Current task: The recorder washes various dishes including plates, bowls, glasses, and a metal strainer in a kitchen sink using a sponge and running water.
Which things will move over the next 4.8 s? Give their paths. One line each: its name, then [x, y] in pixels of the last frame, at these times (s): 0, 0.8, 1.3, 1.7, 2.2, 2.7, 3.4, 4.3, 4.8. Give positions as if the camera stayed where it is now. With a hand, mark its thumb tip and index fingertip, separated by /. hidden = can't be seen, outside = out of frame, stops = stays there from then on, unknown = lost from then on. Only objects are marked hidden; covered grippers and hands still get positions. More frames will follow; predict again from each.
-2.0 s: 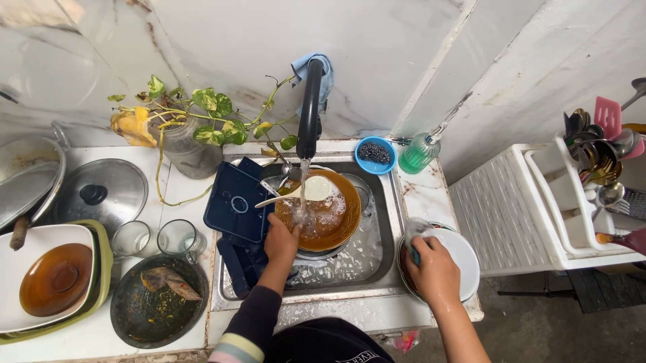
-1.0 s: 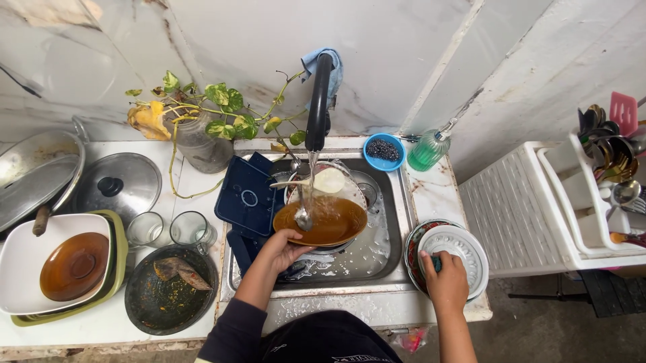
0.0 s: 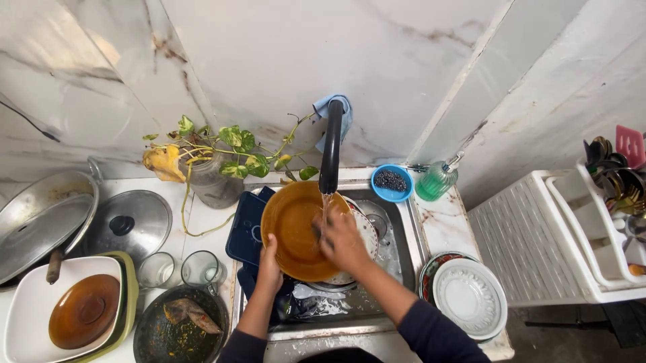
amber ceramic plate: [306, 231] [315, 234] [332, 241] [355, 249] [404, 216] [408, 205] [354, 223] [313, 238] [327, 229]
dark green scouring sponge: [320, 231] [318, 255] [334, 222] [396, 209] [453, 144] [456, 143] [321, 210] [310, 276] [302, 255]
left hand: [274, 232]/[288, 226] [274, 234]/[291, 231] [290, 241]/[306, 236] [323, 262]/[338, 263] [377, 215]/[375, 209] [379, 205]/[385, 205] [315, 222]/[326, 220] [272, 233]/[289, 229] [285, 227]/[295, 224]
right hand: [319, 239]/[314, 221] [310, 246]/[304, 241] [330, 195]/[327, 210] [383, 206]/[382, 207] [449, 142]/[457, 141] [452, 141]/[460, 138] [326, 213]/[331, 190] [309, 293]/[301, 262] [377, 209]/[362, 212]

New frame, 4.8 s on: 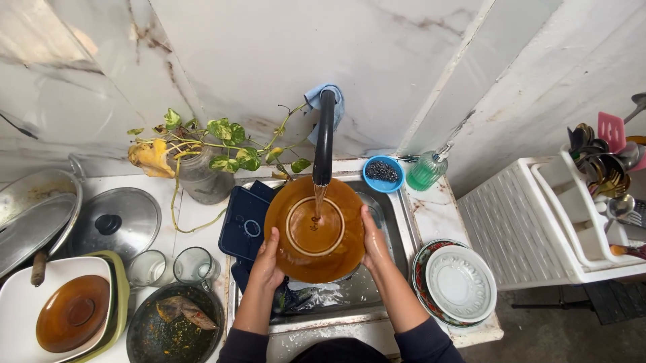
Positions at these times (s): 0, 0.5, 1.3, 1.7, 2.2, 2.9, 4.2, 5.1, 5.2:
amber ceramic plate: [316, 229] [322, 243] [314, 236] [349, 250] [455, 269] [472, 277] [464, 273] stops
white plate with small brown flowers: [343, 216] [343, 216] [343, 216] [343, 216] [343, 216] [348, 243] [392, 215] [420, 166] [406, 175]
dark green scouring sponge: [292, 255] [283, 235] [358, 253] hidden hidden hidden [455, 138] [449, 132] [439, 139]
left hand: [275, 228]/[284, 225] [279, 229]/[295, 237] [265, 232]/[282, 228] [311, 241]/[324, 242] [315, 247]/[294, 233] [298, 239]/[288, 245] [347, 251]/[358, 242] [375, 216]/[371, 201] [359, 216]/[359, 207]
right hand: [364, 207]/[350, 210] [280, 235]/[281, 225] [346, 250]/[349, 245] [360, 255]/[358, 245] [442, 300]/[430, 281] [445, 311]/[448, 292] [446, 138]/[453, 137] [440, 131]/[448, 130] [425, 137]/[434, 131]

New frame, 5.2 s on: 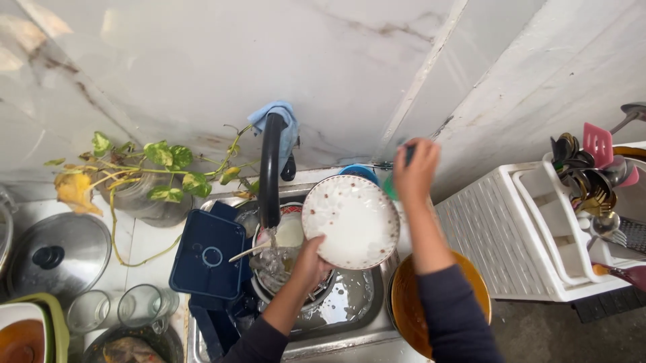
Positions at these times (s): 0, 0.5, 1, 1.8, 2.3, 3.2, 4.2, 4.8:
white plate with small brown flowers: [350, 222] [275, 263] [279, 267] [268, 271] [260, 272] [281, 268] [360, 309] [447, 322]
dark green scouring sponge: [409, 154] [274, 235] hidden hidden [250, 251] [277, 243] hidden hidden
metal spoon: hidden hidden hidden hidden hidden hidden [271, 279] [268, 213]
left hand: [326, 239]/[328, 226] [233, 273]/[240, 260] [230, 272]/[246, 261] [224, 267]/[246, 257] [250, 274]/[260, 270] [243, 268]/[260, 264] [279, 273]/[272, 266] [277, 219]/[270, 213]
right hand: [394, 151]/[403, 146] [269, 256]/[268, 235] [235, 294]/[232, 266] [323, 244]/[315, 249] [244, 247]/[241, 237] [273, 247]/[273, 239] [350, 341]/[351, 320] [417, 337]/[421, 326]

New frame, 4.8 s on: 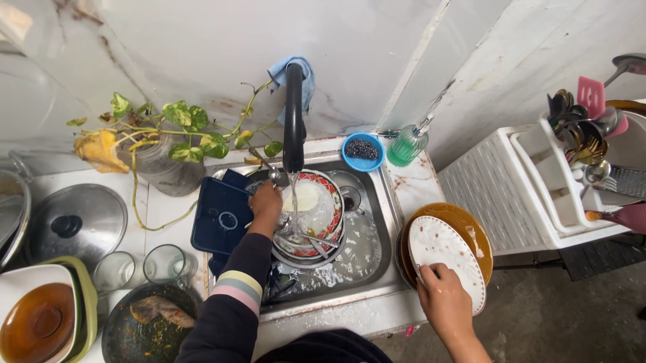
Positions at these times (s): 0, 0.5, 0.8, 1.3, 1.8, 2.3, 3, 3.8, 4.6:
white plate with small brown flowers: [446, 263] [450, 249] [447, 248] [443, 257] stops
white bowl with red patterned rim: [307, 212] [306, 213] [288, 221] [289, 234] [321, 228] [349, 225] [369, 181] [266, 214] [272, 233]
dark green scouring sponge: hidden [418, 263] [417, 264] [381, 241] [397, 201] [446, 121] [421, 106] [249, 236] [267, 266]
metal spoon: [274, 175] [262, 184] [255, 188] stops
left hand: [279, 191]/[272, 185] [279, 210]/[271, 214] [265, 222]/[260, 210] [255, 247]/[259, 235] [294, 250]/[306, 239] [318, 241]/[327, 237] [345, 198]/[347, 192] [233, 231]/[246, 219] [228, 223]/[248, 221]
right hand: [419, 282]/[422, 272] [403, 265]/[420, 263] [401, 261]/[420, 260] [375, 231]/[375, 229] [403, 182]/[397, 184] [432, 118]/[437, 119] [413, 106]/[422, 106] [255, 237]/[246, 214] [274, 278]/[261, 252]

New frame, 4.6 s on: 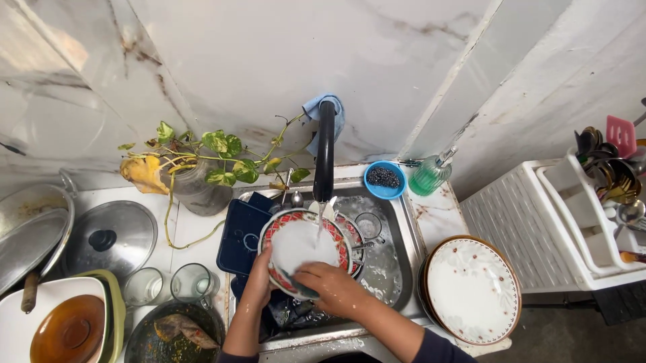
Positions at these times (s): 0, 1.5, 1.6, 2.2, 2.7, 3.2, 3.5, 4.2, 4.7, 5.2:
white bowl with red patterned rim: [306, 252] [331, 255] [319, 248] [334, 246] [328, 253] [323, 254] [338, 254] [335, 246] [391, 297] outside
white bowl with red patterned rim: [351, 245] [351, 245] [351, 245] [351, 245] [351, 245] [351, 245] [351, 245] [351, 245] [351, 245] [340, 257]
dark green scouring sponge: [301, 285] [298, 250] [290, 277] [333, 241] [363, 216] [362, 260] hidden hidden hidden [460, 315]
left hand: [263, 240]/[279, 237] [282, 241]/[300, 243] [269, 242]/[287, 239] [280, 237]/[291, 234] [286, 238]/[298, 239] [271, 242]/[289, 237] [288, 240]/[300, 241] [293, 243]/[308, 237] [301, 247]/[311, 249] [317, 260]/[297, 240]
right hand: [307, 298]/[295, 271] [295, 246]/[296, 239] [302, 277]/[302, 270] [361, 227]/[360, 233] [353, 214]/[357, 211] [352, 259]/[352, 256] [341, 239]/[341, 236] [303, 260]/[301, 237] [377, 259]/[381, 234] [454, 319]/[455, 301]

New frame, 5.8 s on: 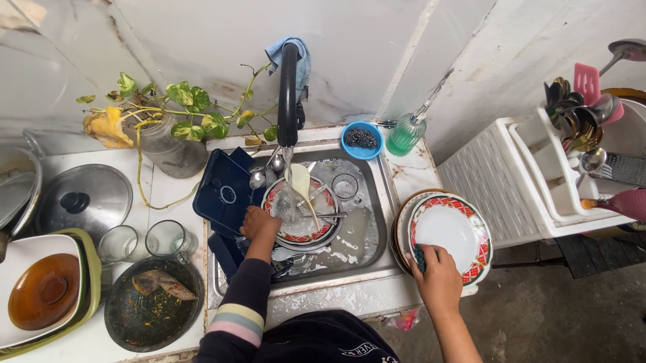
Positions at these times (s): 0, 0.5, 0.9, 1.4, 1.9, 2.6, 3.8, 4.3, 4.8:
white bowl with red patterned rim: [450, 239] [451, 228] [451, 220] [441, 220] stops
white bowl with red patterned rim: [300, 210] [291, 202] [263, 199] [347, 187] [379, 151] [339, 177] [270, 210] [274, 209] [291, 206]
dark green scouring sponge: [420, 258] [421, 247] [426, 236] [421, 89] [410, 89] [363, 113] [289, 219] [326, 192] [262, 227]
left hand: [280, 219]/[253, 211] [274, 211]/[269, 205] [250, 209]/[237, 204] [321, 201]/[329, 195] [357, 162]/[346, 144] [313, 179]/[322, 178] [229, 198]/[257, 204] [234, 201]/[247, 203] [241, 196]/[263, 197]
right hand: [409, 258]/[421, 248] [404, 245]/[423, 237] [412, 230]/[423, 227] [414, 93]/[423, 89] [407, 89]/[416, 84] [355, 107]/[363, 105] [280, 227]/[282, 210] [314, 185]/[316, 189] [257, 215]/[259, 208]

